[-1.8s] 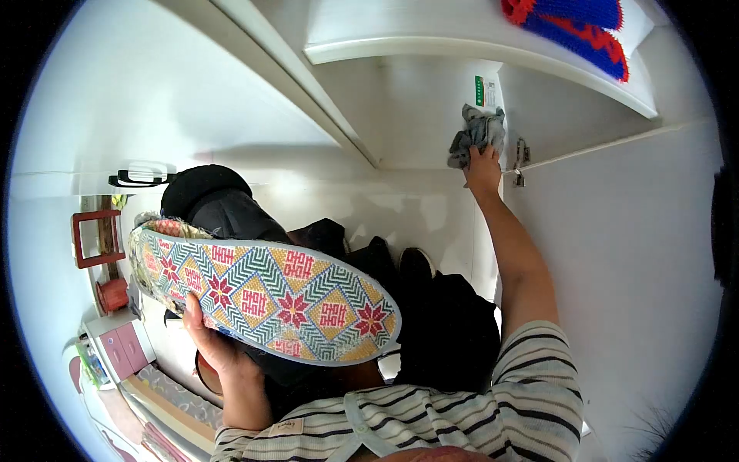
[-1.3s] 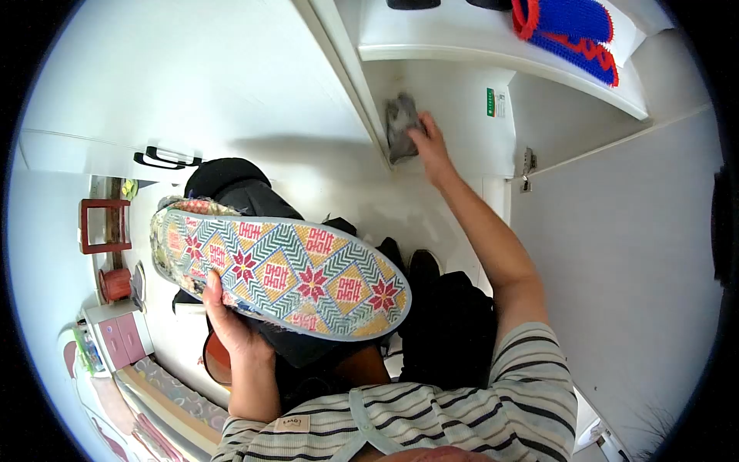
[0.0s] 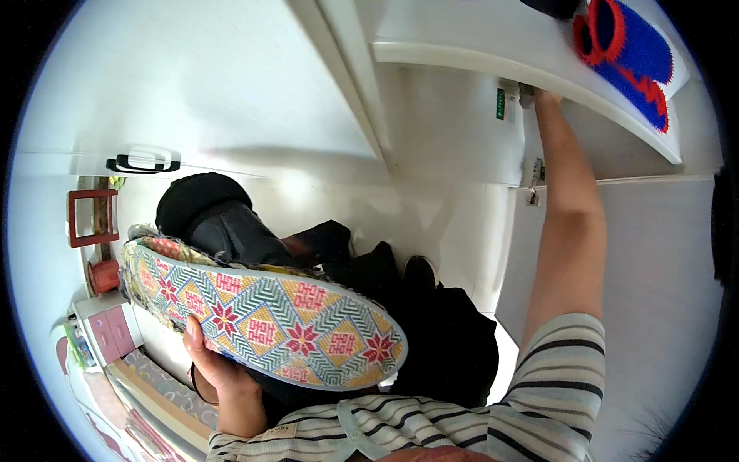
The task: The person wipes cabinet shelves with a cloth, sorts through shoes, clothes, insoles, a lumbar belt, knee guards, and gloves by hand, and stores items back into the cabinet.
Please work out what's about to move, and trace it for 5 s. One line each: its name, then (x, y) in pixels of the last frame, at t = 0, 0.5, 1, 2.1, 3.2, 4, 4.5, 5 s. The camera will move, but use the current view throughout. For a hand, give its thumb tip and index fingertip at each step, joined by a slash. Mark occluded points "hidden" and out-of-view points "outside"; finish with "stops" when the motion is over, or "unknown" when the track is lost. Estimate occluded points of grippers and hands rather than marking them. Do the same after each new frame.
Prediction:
gray cleaning cloth: (527, 92) (506, 126) (522, 117) (472, 121) (421, 141) (397, 122) (460, 248) (521, 417)
stack of embroidered insoles: (266, 318) (270, 316) (273, 314) (263, 326) (275, 316) (258, 316) (230, 327) (205, 321)
black knee guards: (219, 225) (218, 221) (225, 217) (217, 229) (230, 221) (210, 230) (280, 390) (276, 370)
left hand: (181, 319)/(201, 286) (182, 320)/(203, 285) (181, 316)/(203, 279) (179, 324)/(199, 291) (191, 317)/(210, 285) (190, 326)/(208, 288) (183, 347)/(204, 299) (185, 342)/(215, 295)
right hand: (535, 64)/(543, 56) (517, 154)/(520, 144) (533, 138)/(541, 133) (470, 158)/(491, 137) (433, 171)/(431, 163) (383, 140)/(401, 112) (575, 298)/(594, 199) outside/(607, 413)

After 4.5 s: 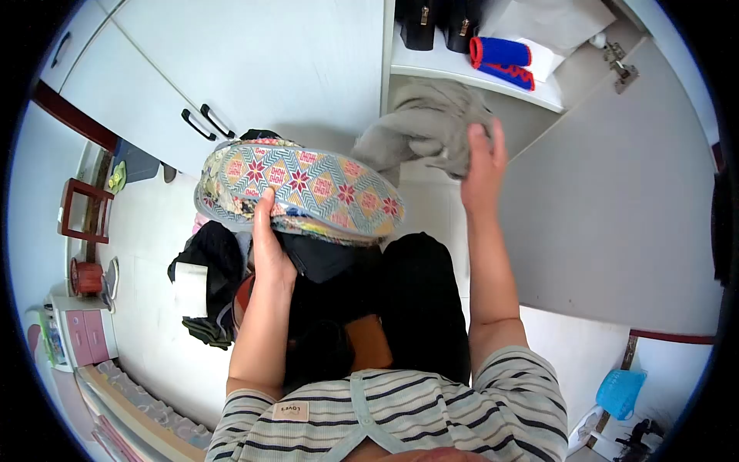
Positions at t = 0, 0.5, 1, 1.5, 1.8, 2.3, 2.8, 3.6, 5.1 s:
gray cleaning cloth: (425, 127) (489, 221) outside hidden hidden hidden hidden hidden hidden
stack of embroidered insoles: (300, 188) (269, 200) (282, 195) (289, 193) (274, 196) (274, 197) (315, 197) (392, 187) (466, 144)
black knee guards: (318, 254) (314, 245) (316, 251) (328, 244) (316, 253) (314, 250) (329, 263) (338, 208) (349, 184)
left hand: (266, 190)/(279, 180) (259, 199)/(283, 184) (278, 191)/(289, 190) (282, 193)/(290, 183) (270, 193)/(279, 191) (270, 191)/(286, 193) (295, 196)/(311, 180) (349, 212)/(343, 193) (348, 189)/(336, 178)
right hand: (469, 125)/(476, 109) (536, 230)/(543, 200) unknown

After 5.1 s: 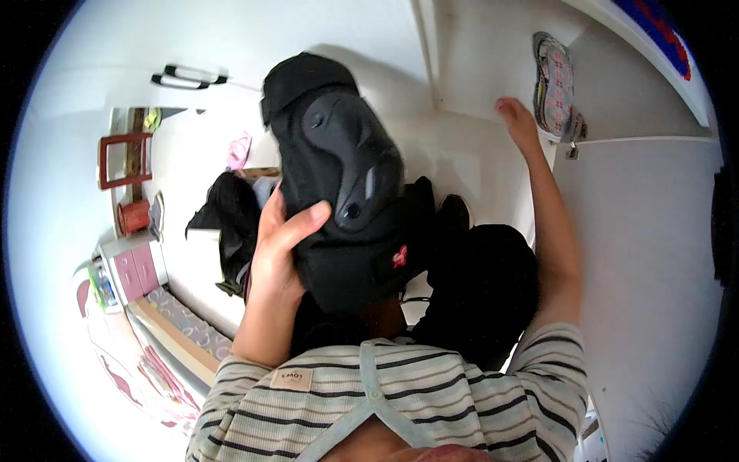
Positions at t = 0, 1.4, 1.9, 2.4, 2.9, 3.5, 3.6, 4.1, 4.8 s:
black knee guards: (341, 185) (472, 170) (540, 146) (514, 93) (502, 112) (474, 54) (476, 60) (469, 59) (445, 140)
dark strapped face mask: hidden (396, 188) (383, 189) (344, 175) (351, 168) (332, 182) (331, 184) (339, 181) (421, 270)
left hand: (327, 209)/(327, 163) (417, 242)/(424, 213) (336, 221)/(355, 204) (319, 223)/(340, 202) (357, 228)/(361, 187) (346, 223)/(346, 182) (348, 220)/(350, 178) (347, 221)/(356, 183) (335, 342)/(332, 319)
right hand: (500, 106)/(498, 99) (536, 217)/(505, 160) (580, 188)/(546, 163) (550, 113)/(526, 87) (532, 130)/(502, 105) (490, 49)/(491, 59) (480, 55)/(491, 61) (482, 62)/(498, 52) (370, 294)/(369, 268)

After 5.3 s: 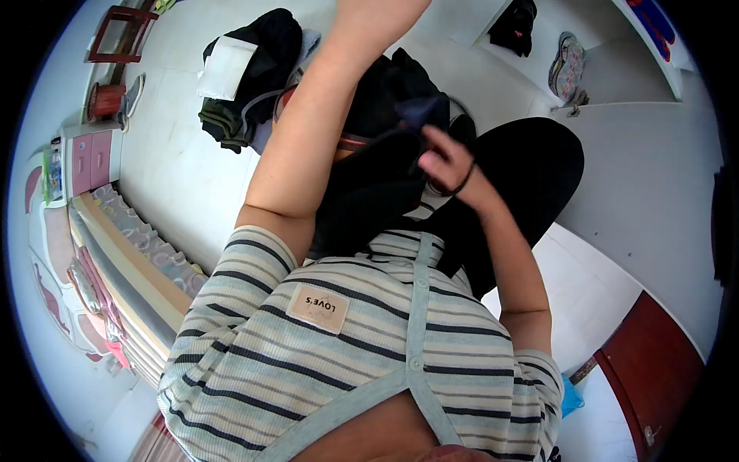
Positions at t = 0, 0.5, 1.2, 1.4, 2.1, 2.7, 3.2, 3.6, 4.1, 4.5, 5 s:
dark strapped face mask: (421, 113) (448, 112) (511, 217) (459, 251) (472, 246) stops
black leather wrap pad: (367, 202) (367, 202) (339, 198) (339, 190) (338, 89) (476, 84) (487, 62) (480, 46) (456, 33) (448, 58) (568, 88)
orange lumbar belt: (350, 147) (350, 147) (350, 147) (350, 147) (332, 96) (341, 161) (378, 147) (378, 147) (378, 147) (378, 147) (404, 109)
left hand: outside (399, 160)/(411, 101) (342, 175)/(369, 129) (336, 180)/(344, 119) (287, 68)/(277, 9) (393, 77)/(381, 20) (468, 58)/(461, 10) (468, 69)/(459, 18) (449, 47)/(443, 11) (426, 8)/(427, 1) (446, 15)/outside
right hand: (412, 156)/(412, 123) (448, 139)/(441, 127) (574, 230)/(566, 225) (472, 282)/(477, 278) (367, 178)/(400, 89) (550, 89)/(542, 64) (568, 74)/(559, 50) (547, 84)/(562, 54) (483, 95)/(494, 65) (477, 116)/(483, 82) (579, 88)/(585, 84)

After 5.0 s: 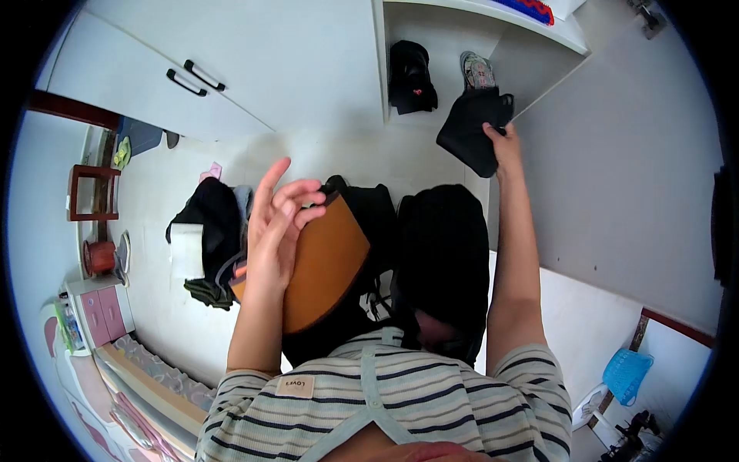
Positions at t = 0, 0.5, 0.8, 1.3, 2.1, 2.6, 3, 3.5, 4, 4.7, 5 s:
black leather wrap pad: (473, 129) (452, 74) (452, 81) (447, 81) stops
orange lumbar belt: (318, 263) (323, 248) (323, 248) (323, 248) (304, 276) (311, 273) (281, 280) (329, 281) (320, 269) (316, 279) (340, 245)
left hand: (289, 200)/(286, 161) (295, 181)/(283, 152) (304, 179)/(285, 158) (305, 178)/(286, 157) (200, 262)/(161, 223) (254, 310)/(243, 278) (255, 352)/(253, 356) (318, 344)/(305, 323) (289, 337)/(274, 313) (194, 358)/(208, 345) (240, 349)/(248, 355)
right hand: (484, 123)/(490, 111) (457, 87)/(478, 74) (461, 105)/(468, 94) (447, 110)/(454, 97) (306, 278)/(271, 235) (305, 269)/(307, 249) (392, 306)/(380, 305) (407, 316)/(398, 291) (402, 319)/(397, 299) (483, 259)/(484, 234) (477, 262)/(497, 233)

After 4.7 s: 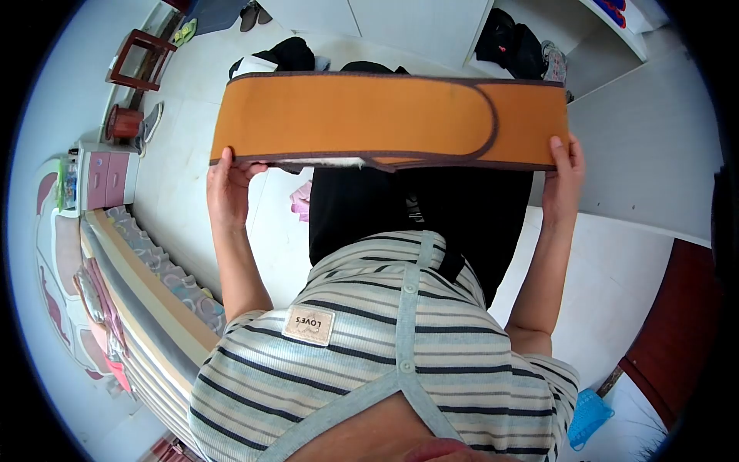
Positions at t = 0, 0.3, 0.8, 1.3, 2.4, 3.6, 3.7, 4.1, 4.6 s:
orange lumbar belt: (390, 120) (412, 118) (422, 115) (369, 124) (424, 115) (532, 55) (519, 59) (533, 48) (528, 52)
left hand: (218, 150)/(243, 142) (270, 171)/(272, 186) (292, 133)/(280, 119) (261, 155)/(303, 122) (403, 53)/(388, 39) (484, 41)/(481, 7) (487, 52)/(489, 10) (500, 50)/(508, 32) (505, 61)/(493, 41)
right hand: (557, 137)/(556, 126) (548, 145)/(566, 132) (565, 135)/(573, 129) (348, 206)/(341, 195) (441, 154)/(470, 108) (552, 71)/(554, 65) (547, 81)/(545, 71) (564, 53)/(567, 38) (535, 66)/(530, 67)

